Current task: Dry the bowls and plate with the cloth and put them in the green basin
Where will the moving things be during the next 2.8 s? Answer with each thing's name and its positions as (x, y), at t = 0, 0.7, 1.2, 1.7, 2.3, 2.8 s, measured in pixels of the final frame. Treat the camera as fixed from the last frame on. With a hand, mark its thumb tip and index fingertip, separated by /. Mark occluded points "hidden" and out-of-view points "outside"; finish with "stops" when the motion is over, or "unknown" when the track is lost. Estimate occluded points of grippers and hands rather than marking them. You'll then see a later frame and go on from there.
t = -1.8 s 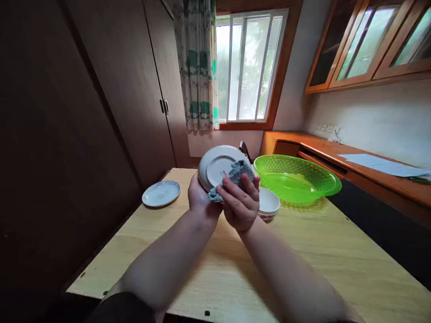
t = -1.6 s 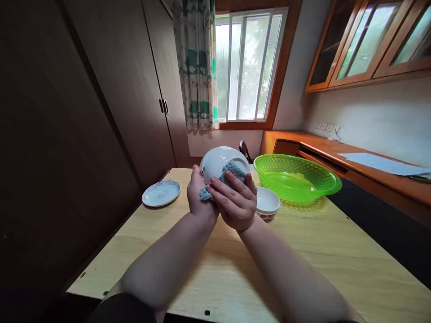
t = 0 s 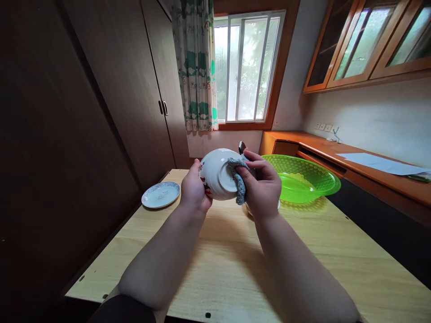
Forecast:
white bowl with red flowers: (220, 173) (218, 173) (211, 168) (208, 165) (219, 172) (248, 186)
blue-grey cloth: (239, 179) (233, 177) (238, 176) (227, 212) (217, 232) (217, 232)
left hand: (199, 159)/(210, 160) (197, 155)/(205, 161) (186, 152)/(196, 154) (183, 150)/(193, 149) (217, 161)/(209, 176) (264, 209)/(251, 205)
right hand: (237, 168)/(241, 165) (232, 174)/(235, 175) (240, 167)/(242, 167) (213, 204)/(212, 202) (239, 166)/(236, 173) (262, 183)/(260, 188)

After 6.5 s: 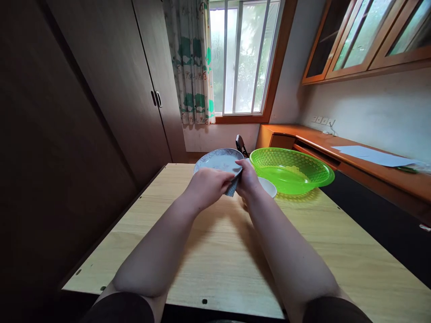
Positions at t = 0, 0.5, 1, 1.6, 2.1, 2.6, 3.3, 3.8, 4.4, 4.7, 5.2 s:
blue-grey cloth: (233, 183) (224, 194) (231, 176) (210, 183) (212, 186) (234, 171) (231, 180) (238, 173) (237, 167) (229, 180) (230, 171)
blue-patterned plate: (218, 164) (214, 170) (196, 181) (187, 181) (186, 177) (210, 157) (205, 163) (211, 163) (208, 163) (203, 160) (207, 167)
left hand: (231, 182)/(237, 181) (196, 177)/(197, 170) (192, 200)/(193, 183) (192, 199)/(188, 181) (197, 194)/(186, 177) (203, 171)/(200, 160) (200, 176)/(198, 166) (199, 169)/(201, 156) (196, 166)/(199, 149) (191, 164)/(193, 145) (194, 166)/(200, 155)
right hand: (235, 160)/(229, 161) (229, 168)/(225, 169) (229, 164)/(230, 163) (207, 177)/(208, 181) (207, 178)/(215, 168) (234, 156)/(237, 156) (228, 166)/(231, 165) (236, 161)/(238, 164) (235, 160)/(244, 156) (226, 165)/(228, 166) (231, 160)/(233, 164)

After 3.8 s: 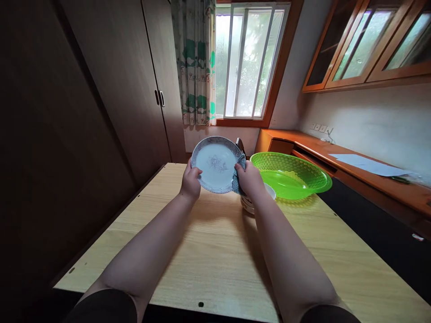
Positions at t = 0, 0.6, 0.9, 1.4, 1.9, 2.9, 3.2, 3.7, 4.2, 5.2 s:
blue-grey cloth: (238, 176) (238, 170) (230, 182) (232, 173) (233, 177) (232, 176) (232, 179) (236, 176) (234, 173) (232, 172)
blue-patterned plate: (218, 164) (215, 164) (210, 161) (213, 168) (216, 172) (213, 171) (213, 186) (218, 169) (216, 175) (216, 186)
left hand: (200, 170)/(202, 157) (198, 167)/(202, 150) (193, 164)/(196, 145) (196, 166)/(202, 156) (198, 170)/(208, 155) (194, 167)/(201, 159) (197, 174)/(206, 167) (201, 161)/(199, 149) (198, 161)/(202, 150) (205, 163)/(206, 155)
right hand: (237, 163)/(239, 167) (236, 163)/(245, 159) (227, 167)/(229, 169) (233, 163)/(234, 167) (232, 164)/(233, 170) (231, 168)/(231, 173) (229, 170)/(229, 175) (237, 164)/(235, 168) (234, 165)/(234, 170) (232, 166)/(232, 171)

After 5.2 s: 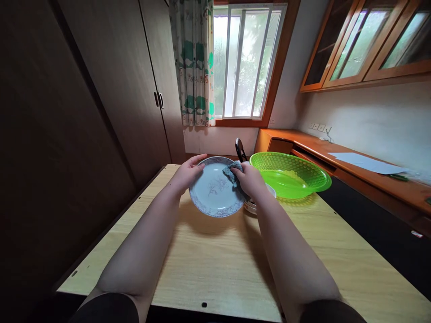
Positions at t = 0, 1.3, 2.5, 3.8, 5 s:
blue-patterned plate: (217, 187) (217, 184) (216, 196) (215, 189) (216, 183)
left hand: (205, 164)/(207, 156) (204, 160)/(206, 154) (210, 167)/(214, 163) (206, 162)/(211, 156) (200, 155)/(202, 147)

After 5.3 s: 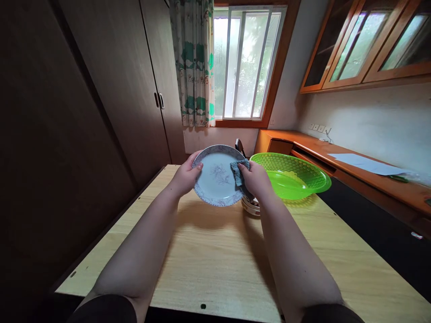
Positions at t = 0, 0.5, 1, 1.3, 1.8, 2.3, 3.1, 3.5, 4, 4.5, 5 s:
blue-grey cloth: (238, 174) (229, 177) (230, 174) (236, 175) (254, 162) (224, 168) (218, 168) (234, 175) (216, 166) (222, 179) (205, 178)
blue-patterned plate: (220, 175) (218, 196) (219, 193) (227, 197) (225, 181) (223, 177) (229, 184) (219, 172) (227, 182) (214, 171) (223, 176)
left hand: (204, 162)/(205, 152) (211, 175)/(216, 166) (211, 173)/(218, 162) (214, 183)/(224, 162) (208, 160)/(211, 154) (209, 162)/(211, 154) (214, 166)/(218, 157) (201, 156)/(207, 147) (213, 163)/(218, 154) (196, 152)/(203, 146) (205, 157)/(210, 150)
right hand: (239, 163)/(239, 169) (230, 173)/(233, 177) (230, 170)/(232, 175) (235, 170)/(238, 176) (258, 157)/(261, 147) (222, 172)/(222, 163) (218, 174)/(212, 172) (232, 166)/(228, 163) (216, 176)/(208, 168) (225, 177)/(218, 179) (208, 183)/(200, 182)

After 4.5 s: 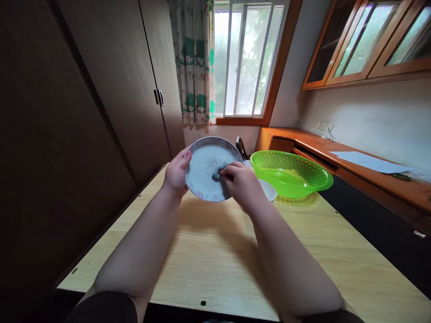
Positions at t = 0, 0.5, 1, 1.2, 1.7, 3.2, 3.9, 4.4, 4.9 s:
blue-grey cloth: (221, 177) (204, 175) (208, 172) (203, 183) (232, 162) (221, 165) (240, 164) (222, 159) (211, 168)
blue-patterned plate: (213, 169) (222, 174) (222, 174) (219, 170) (224, 181) (205, 159) (226, 180) (236, 173) (233, 172)
left hand: (194, 149)/(202, 143) (203, 154)/(209, 147) (202, 154)/(207, 146) (198, 153)/(203, 145) (210, 159)/(215, 151) (178, 150)/(187, 147) (216, 166)/(211, 185) (206, 159)/(211, 172) (208, 161)/(213, 177)
right hand: (224, 175)/(218, 176) (207, 181)/(199, 180) (213, 178)/(206, 177) (207, 189)/(200, 192) (234, 164)/(228, 162) (223, 169)/(222, 165) (240, 158)/(246, 176) (211, 183)/(201, 164) (217, 174)/(211, 159)

